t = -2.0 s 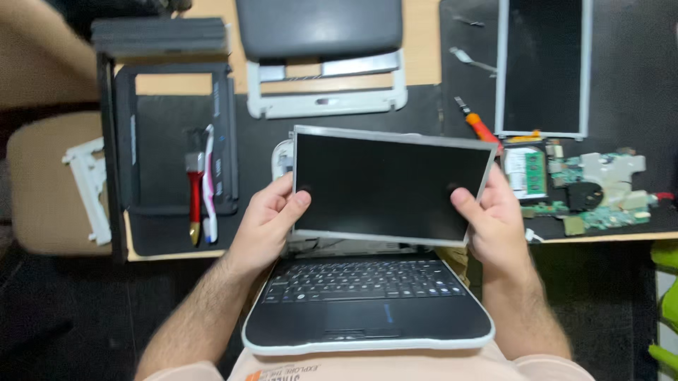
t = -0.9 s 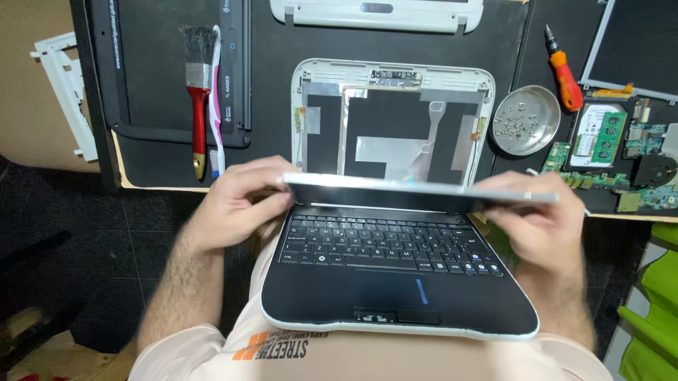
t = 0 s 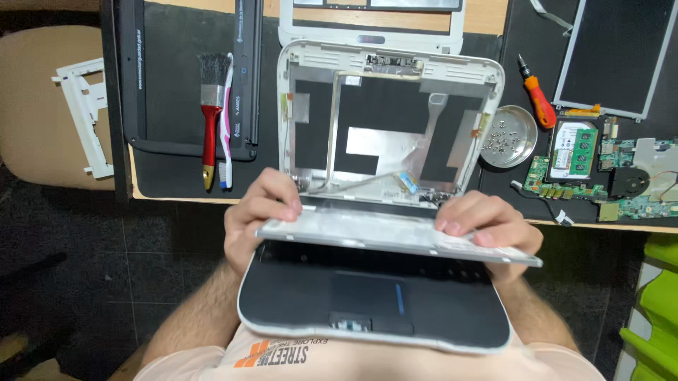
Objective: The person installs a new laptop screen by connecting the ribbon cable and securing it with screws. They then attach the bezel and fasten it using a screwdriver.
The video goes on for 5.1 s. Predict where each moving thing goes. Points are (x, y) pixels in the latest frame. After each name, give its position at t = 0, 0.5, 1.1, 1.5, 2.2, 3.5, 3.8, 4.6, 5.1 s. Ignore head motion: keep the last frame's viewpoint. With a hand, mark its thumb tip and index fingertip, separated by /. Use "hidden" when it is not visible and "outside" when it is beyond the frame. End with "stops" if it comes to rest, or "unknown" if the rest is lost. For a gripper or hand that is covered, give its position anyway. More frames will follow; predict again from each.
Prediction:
silver-framed LCD panel: (387, 233) (380, 222) (374, 230) (371, 230) (367, 228) (366, 226) (364, 225) stops
black and white netbook: (376, 203) (375, 187) (372, 188) (370, 183) (368, 175) stops
display ribbon cable with blue tab: (408, 183) (408, 183) (408, 183) (408, 183) (408, 183) (387, 163) (377, 169) (383, 173) (387, 175)
left hand: (268, 216)/(296, 220) (279, 218)/(299, 216) (278, 239)/(294, 236) (299, 266)/(292, 238) (289, 267)/(278, 251) (313, 278)/(317, 227) (313, 274)/(316, 229) (309, 274)/(315, 237) (299, 279)/(312, 234)
right hand: (495, 262)/(474, 245) (472, 248)/(451, 236) (463, 271)/(444, 247) (469, 270)/(441, 248) (459, 260)/(437, 251) (392, 168)/(408, 170) (384, 173)/(397, 166) (386, 153)/(390, 165) (406, 183)/(390, 171)

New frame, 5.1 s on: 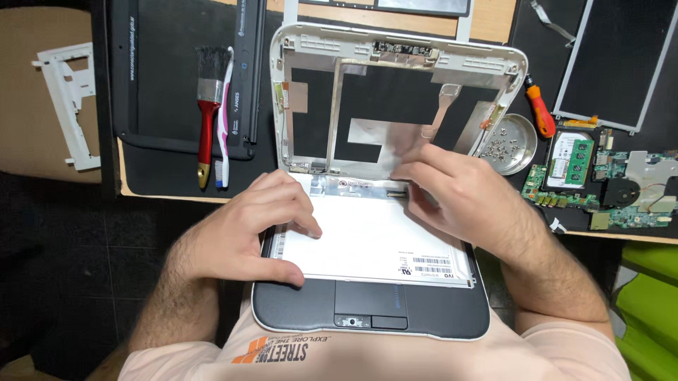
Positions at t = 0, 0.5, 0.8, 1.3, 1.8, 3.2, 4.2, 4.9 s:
left hand: (304, 286)/(318, 239) (290, 289)/(298, 250) (295, 273)/(304, 241) (317, 262)/(354, 263) (343, 278)/(390, 259) stops
right hand: (412, 188)/(397, 176) (405, 199)/(394, 185) (409, 183)/(402, 187) (397, 188)/(396, 186) (402, 188)/(382, 178) (394, 188)/(387, 179) (396, 185)/(388, 176) (399, 185)/(391, 176)

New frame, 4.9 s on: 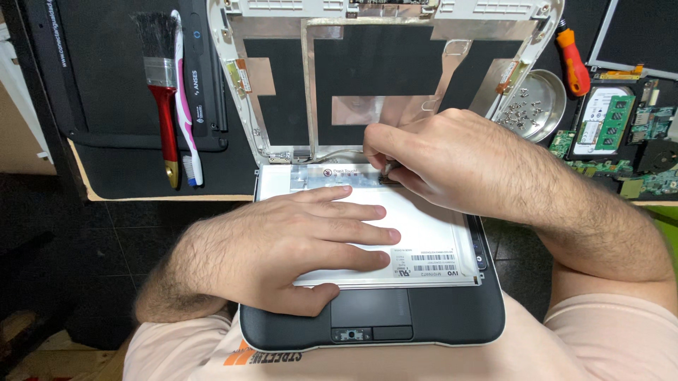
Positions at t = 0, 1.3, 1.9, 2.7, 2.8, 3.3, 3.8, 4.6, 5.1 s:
left hand: (334, 288)/(384, 267) (356, 288)/(391, 262) (331, 260)/(322, 238) (389, 182)/(372, 170) (384, 175)/(377, 163) (384, 171)/(380, 151) (368, 226)/(361, 210) (346, 290)/(379, 255) (347, 290)/(378, 258)
right hand: (395, 169)/(385, 159) (388, 170)/(373, 169) (457, 188)/(470, 166) (430, 202)/(448, 160) (432, 206)/(448, 156) (425, 175)/(411, 157) (397, 178)/(390, 168) (400, 175)/(372, 147) (403, 170)/(370, 149)

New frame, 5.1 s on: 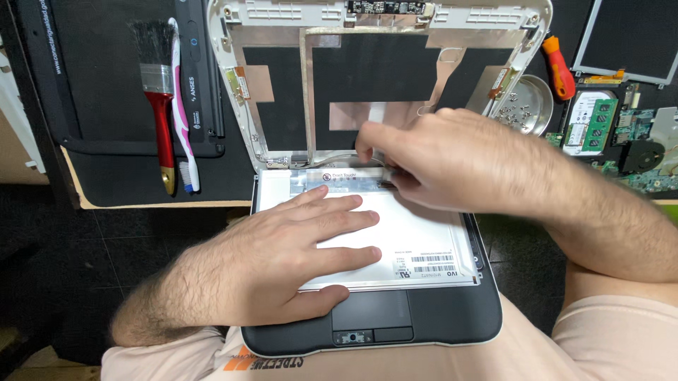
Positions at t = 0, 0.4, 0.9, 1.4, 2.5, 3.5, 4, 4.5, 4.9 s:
right hand: (399, 173)/(365, 153) (396, 179)/(368, 159) (393, 178)/(369, 161) (394, 172)/(370, 158) (390, 171)/(372, 160) (384, 173)/(366, 164) (384, 173)/(366, 165) (399, 188)/(387, 177) (398, 204)/(383, 183)

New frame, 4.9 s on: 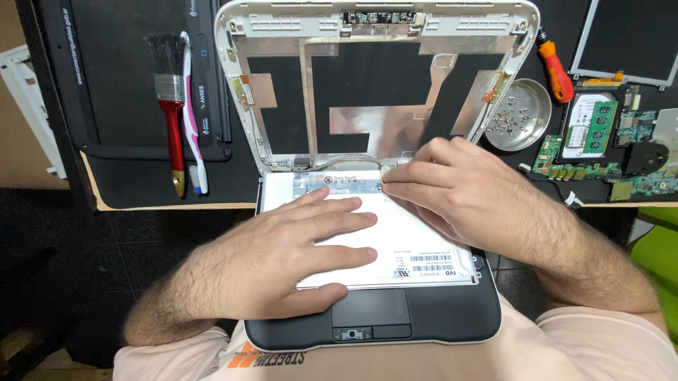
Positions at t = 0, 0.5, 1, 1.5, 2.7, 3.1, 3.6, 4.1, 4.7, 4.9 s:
silver-framed LCD panel: (367, 228) (368, 232) (366, 229) (361, 219) (379, 111) (385, 108) (385, 104) stops
black and white netbook: (360, 169) (360, 169) (360, 169) (360, 169) (367, 191) (372, 184) stops
left hand: (345, 291)/(372, 259) (346, 292)/(369, 254) (254, 214)/(276, 212) (245, 189)/(250, 196) (251, 151)/(226, 105) (275, 168)/(261, 113) (267, 161)/(259, 113) stops
right hand: (398, 206)/(383, 186) (419, 204)/(393, 186) (464, 210)/(444, 198) (462, 195)/(454, 186) (444, 165)/(458, 119) (447, 161)/(462, 115) (445, 159)/(462, 111) (456, 154)/(480, 114) (450, 166)/(506, 104) (449, 164)/(504, 101)

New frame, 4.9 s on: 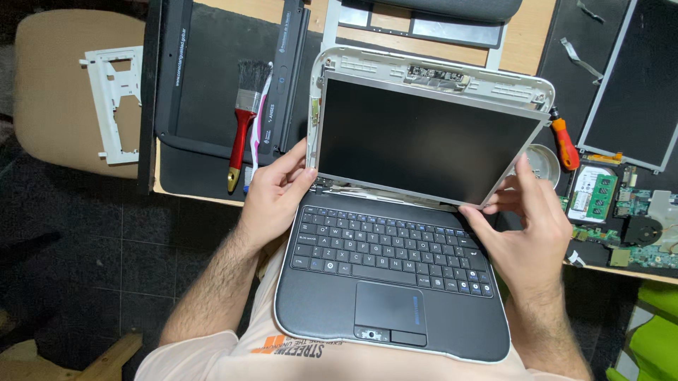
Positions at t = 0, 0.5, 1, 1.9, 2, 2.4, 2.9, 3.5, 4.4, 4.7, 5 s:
silver-framed LCD panel: (420, 141) (414, 139) (407, 140) (406, 137) (405, 141) (396, 174) (396, 176) (402, 180) (403, 177) (404, 174) (398, 175)
black and white netbook: (395, 207) (393, 210) (394, 211) (395, 212) (396, 216) (388, 243) (387, 241) (386, 238) (393, 234) stops
round metal dish of screws: (538, 167) (538, 167) (538, 167) (538, 167) (538, 167) (538, 167) (538, 167) (538, 167) (492, 185) (420, 187) (423, 183)
left hand: (312, 173)/(314, 135) (312, 173)/(314, 135) (310, 171)/(311, 135) (307, 170)/(308, 132) (306, 175)/(308, 137) (301, 205)/(303, 162) (308, 203)/(314, 162) (405, 223)/(444, 160) (439, 218)/(468, 127) (445, 152)/(464, 126) (443, 217)/(464, 155)
right hand: (468, 204)/(521, 156) (471, 195)/(502, 158) (466, 203)/(499, 164) (483, 199)/(515, 159) (482, 203)/(510, 166) (465, 235)/(486, 192) (467, 233)/(480, 194) (469, 231)/(470, 184) (475, 211)/(492, 170) (407, 219)/(425, 171) (542, 151)/(575, 128)

